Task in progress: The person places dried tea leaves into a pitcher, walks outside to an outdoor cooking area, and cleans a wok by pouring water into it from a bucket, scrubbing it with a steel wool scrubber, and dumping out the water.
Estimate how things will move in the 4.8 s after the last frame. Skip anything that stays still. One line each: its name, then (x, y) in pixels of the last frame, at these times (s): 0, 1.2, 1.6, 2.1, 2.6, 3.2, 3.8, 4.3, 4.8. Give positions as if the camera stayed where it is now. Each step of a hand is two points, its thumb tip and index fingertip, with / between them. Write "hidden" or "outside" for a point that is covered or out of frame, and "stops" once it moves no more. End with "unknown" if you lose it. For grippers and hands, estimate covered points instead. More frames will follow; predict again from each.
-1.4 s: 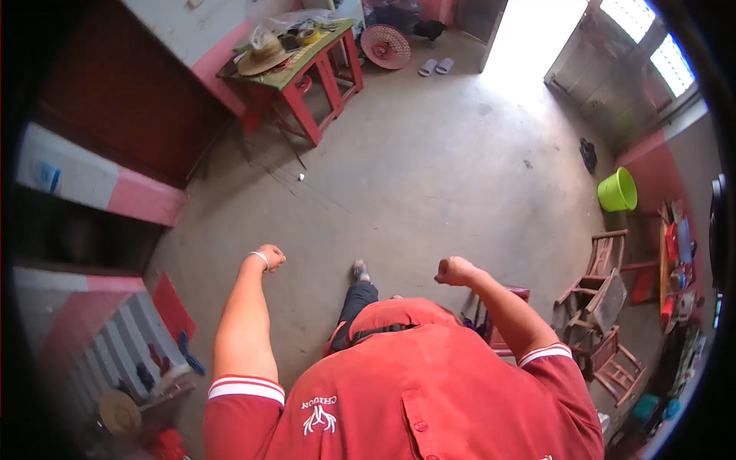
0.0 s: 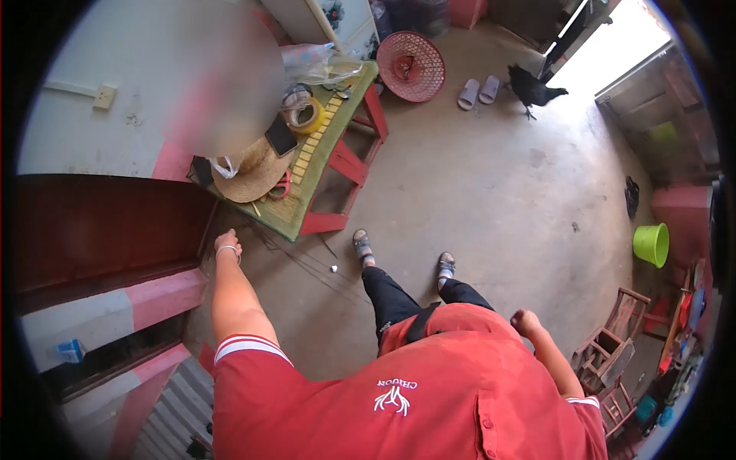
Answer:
left hand: (233, 229)/(235, 235) (207, 161)/(199, 175) (208, 162)/(198, 177) (207, 164)/(197, 180) (206, 163)/(194, 178) (209, 163)/(199, 183) (240, 189)/(238, 197) (422, 160)/(421, 161) (617, 44)/(617, 34)
right hand: (514, 320)/(515, 325) (434, 318)/(437, 324) (441, 318)/(446, 323) (449, 319)/(452, 325) (460, 321)/(465, 325) (451, 320)/(457, 324) (457, 305)/(456, 309) (570, 257)/(567, 263) (616, 224)/(614, 232)

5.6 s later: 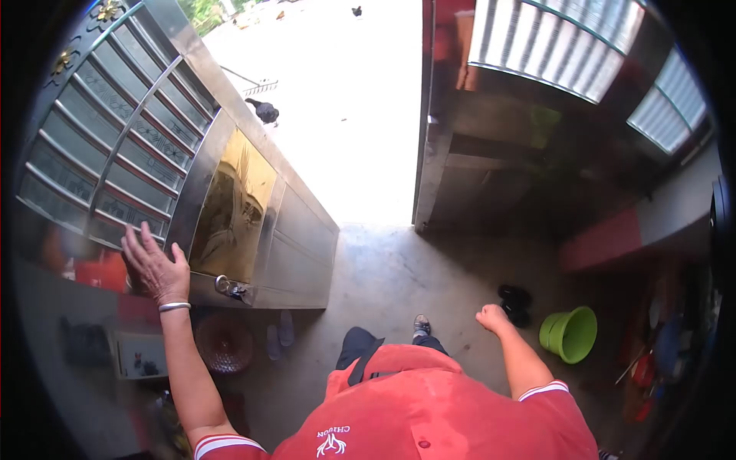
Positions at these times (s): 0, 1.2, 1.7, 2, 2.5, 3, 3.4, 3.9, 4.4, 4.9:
steel door with barred window: (198, 172) hidden hidden hidden (173, 296) (207, 284) (254, 326) (257, 297) (262, 278) (231, 300)

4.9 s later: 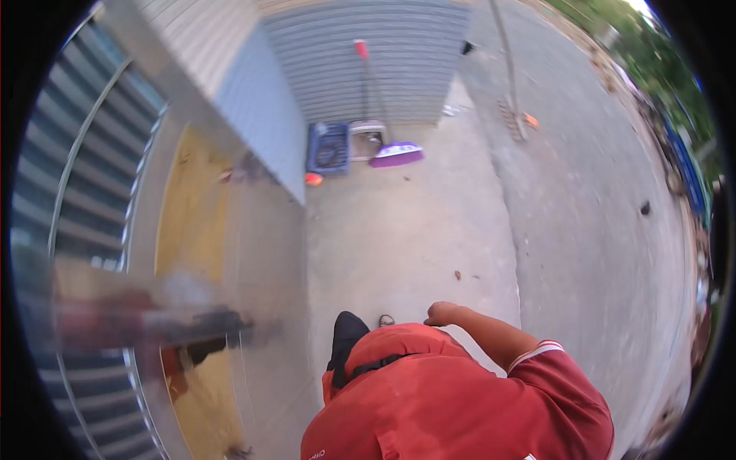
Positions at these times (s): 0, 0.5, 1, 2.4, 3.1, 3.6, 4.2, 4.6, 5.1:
left hand: (319, 403)/(321, 404) (411, 233)/(407, 235) (512, 129)/(505, 127) (601, 25)/(601, 22) (576, 6)/(577, 4) outside (505, 19)/(503, 22) outside outside
right hand: (426, 325)/(433, 324) (480, 238)/(481, 248) (536, 171)/(534, 182) (596, 140)/(597, 144) (568, 69)/(568, 72) (554, 53)/(554, 55) (523, 19)/(523, 20) (519, 13)/(519, 14) outside

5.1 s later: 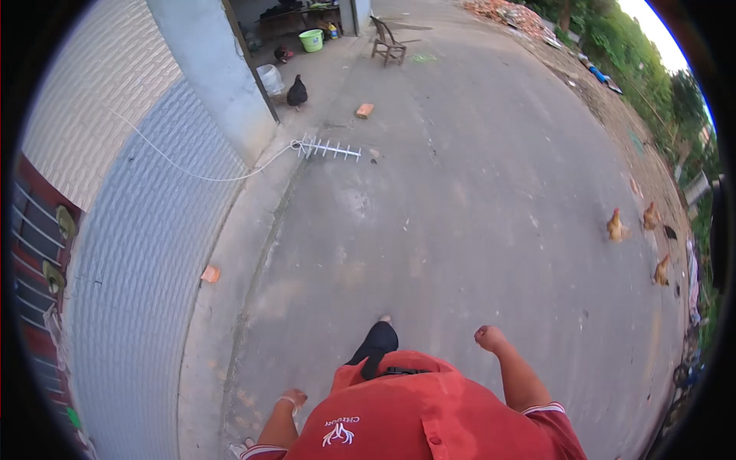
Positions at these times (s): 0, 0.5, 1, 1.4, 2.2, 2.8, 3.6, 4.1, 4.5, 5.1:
left hand: (304, 400)/(302, 402) (335, 196)/(333, 200) (344, 147)/(342, 152) (341, 126)/(341, 130) (309, 71)/(309, 75) (294, 54)/(294, 56) (266, 39)/(266, 41) (265, 38)/(265, 40) (260, 26)/(260, 27) (264, 28)/(262, 30)
right hand: (478, 335)/(478, 338) (471, 215)/(472, 221) (451, 122)/(455, 127) (404, 75)/(409, 79) (356, 47)/(359, 50) (331, 32)/(335, 34) (308, 23)/(311, 24) (294, 16)/(296, 18) (287, 8)/(288, 8) outside

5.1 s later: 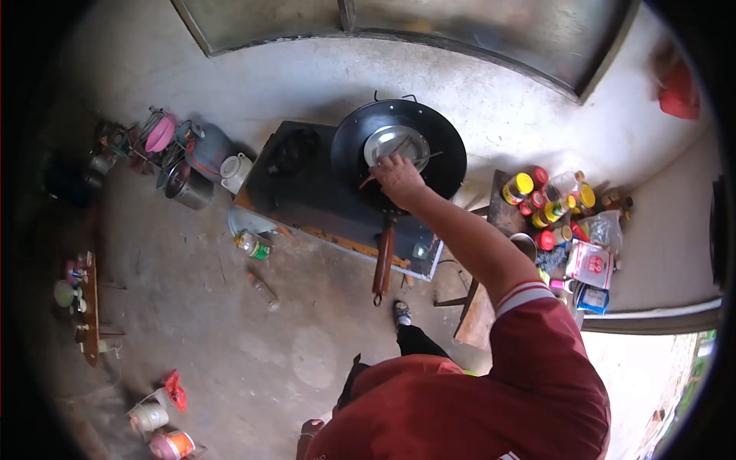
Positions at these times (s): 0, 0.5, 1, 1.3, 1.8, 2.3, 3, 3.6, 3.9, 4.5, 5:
round steel plate: (397, 148) (397, 148) (396, 151) (430, 130) (580, 287) (568, 338) (561, 313) stops
pair of dark chopsticks: (385, 163) (415, 177) (439, 188) (476, 179) (551, 348) (538, 376) (540, 358) (559, 323) (555, 322) stops
steel mug with handle: (521, 247) (521, 247) (521, 247) (521, 247) (521, 247) (521, 247) (521, 247) (521, 247) (521, 247) (522, 253) (500, 396)
left hand: (328, 421)/(325, 423) (322, 368)/(321, 367) (308, 325)/(309, 326) (296, 331)/(297, 332) (320, 302)/(319, 304) (344, 341)/(340, 341) (386, 345)/(383, 341) (395, 340)/(393, 337) (390, 342)/(387, 339) (386, 350)/(384, 346) (352, 362)/(350, 361)
right hand: (384, 186)/(378, 172) (388, 148)/(384, 141) (423, 164)/(428, 173) (463, 147)/(466, 153) (575, 319)/(573, 320) (563, 360)/(562, 362) (556, 335)/(551, 340) (559, 304)/(557, 307) (552, 298)/(554, 298) (511, 275)/(505, 279) (481, 414)/(474, 418)

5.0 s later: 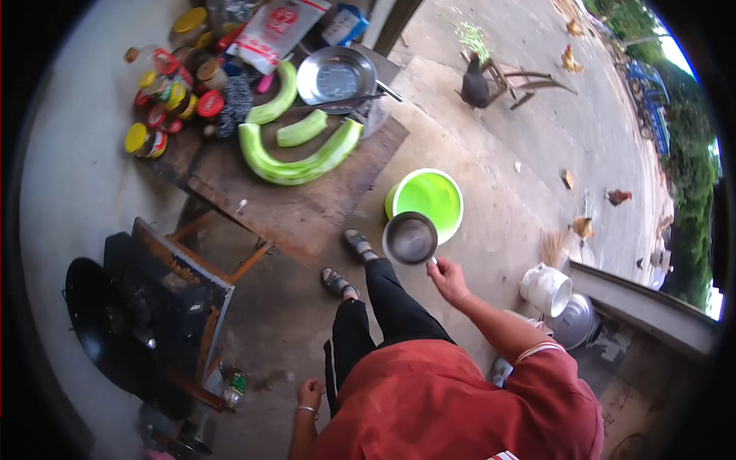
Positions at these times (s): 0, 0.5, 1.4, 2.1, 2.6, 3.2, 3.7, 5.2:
steel mug with handle: (409, 238) (436, 206) (439, 217) (109, 338) (98, 336) (85, 323) (164, 179) (209, 159)
black wok with wooden handle: (106, 322) (106, 322) (106, 322) (106, 322) (109, 339) (108, 346) (116, 319) (84, 339)
long metal spatula: (132, 325) (132, 325) (132, 325) (132, 325) (132, 325) (132, 325) (132, 325) (135, 349)
left hand: (319, 382)/(320, 380) (348, 363)/(347, 363) (372, 360)/(371, 358) (203, 405)/(214, 391) (197, 409)/(209, 402) (198, 404)/(209, 399) (230, 383)/(236, 378) (140, 386)/(145, 377)
right hand: (427, 264)/(429, 270) (429, 218)/(430, 221) (450, 231)/(450, 240) (130, 363)/(153, 350) (97, 351)/(96, 336) (97, 325)/(94, 321) (179, 183)/(190, 193) (247, 122)/(263, 109)

